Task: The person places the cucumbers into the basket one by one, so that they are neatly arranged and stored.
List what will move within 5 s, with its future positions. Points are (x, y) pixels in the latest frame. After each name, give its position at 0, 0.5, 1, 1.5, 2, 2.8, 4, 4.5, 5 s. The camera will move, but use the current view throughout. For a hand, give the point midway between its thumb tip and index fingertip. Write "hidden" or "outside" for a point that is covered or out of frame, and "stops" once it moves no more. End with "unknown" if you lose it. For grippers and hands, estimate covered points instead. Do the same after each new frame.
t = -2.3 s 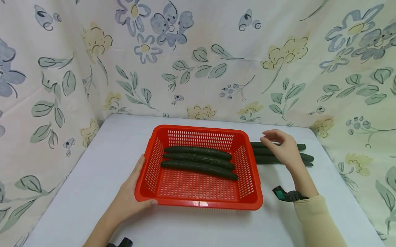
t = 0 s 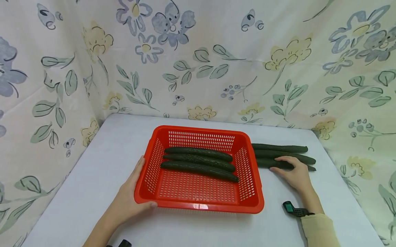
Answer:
dark green cucumber: (282, 164) (283, 165) (284, 165) (289, 162) (294, 155) (277, 141) (231, 128) (212, 132) (205, 141)
right hand: (275, 165) (275, 165) (276, 164) (279, 161) (286, 152) (268, 139) (220, 129) (201, 132) (193, 141)

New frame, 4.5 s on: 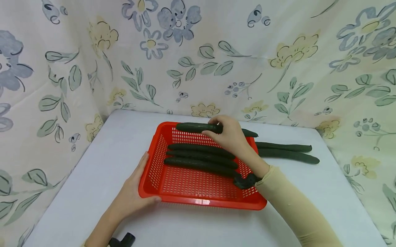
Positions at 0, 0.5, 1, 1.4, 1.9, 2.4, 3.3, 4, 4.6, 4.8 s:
dark green cucumber: (217, 129) (210, 138) (203, 156) (204, 161) (203, 168) (204, 173) stops
right hand: (205, 129) (197, 138) (192, 161) (190, 165) (192, 170) (192, 175) (197, 156) (229, 144) (260, 144) (265, 147)

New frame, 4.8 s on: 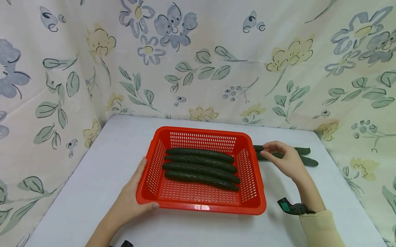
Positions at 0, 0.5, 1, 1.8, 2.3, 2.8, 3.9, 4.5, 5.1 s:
long curved dark green cucumber: (280, 156) (280, 156) (280, 156) (281, 156) (282, 157) (282, 157) (296, 149) (293, 144) (275, 134)
right hand: (263, 151) (273, 148) (288, 149) (284, 158) (284, 159) (285, 159) (297, 150) (293, 145) (276, 137)

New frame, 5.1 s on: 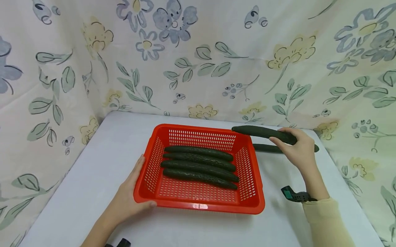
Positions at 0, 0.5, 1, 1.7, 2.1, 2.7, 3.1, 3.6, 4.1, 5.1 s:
long curved dark green cucumber: (277, 134) (252, 125) (223, 131) (198, 144) (194, 154) (193, 170) (195, 180) (198, 185) stops
right hand: (276, 136) (250, 125) (221, 133) (195, 146) (190, 156) (194, 172) (197, 183) (197, 186) (202, 187) (240, 134)

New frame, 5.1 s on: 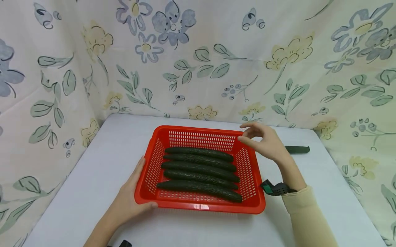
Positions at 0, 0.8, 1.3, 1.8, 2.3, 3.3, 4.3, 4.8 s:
long slender dark green cucumber: (288, 150) (288, 150) (288, 150) (275, 148) (277, 148) (279, 148) (281, 131) (263, 126)
right hand: (240, 134) (285, 138) (286, 146) (283, 151) (284, 151) (284, 151) (291, 135) (278, 133)

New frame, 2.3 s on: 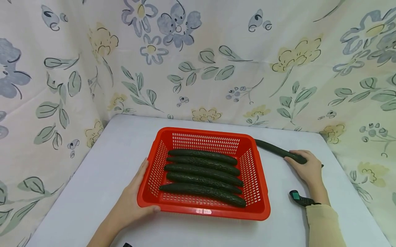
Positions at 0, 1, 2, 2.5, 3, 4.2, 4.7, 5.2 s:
long slender dark green cucumber: (285, 154) (286, 155) (292, 139) (277, 137) (255, 131) (218, 139) (208, 155) (200, 176)
right hand: (289, 155) (290, 155) (297, 139) (284, 136) (266, 134) (223, 139) (210, 156) (202, 175)

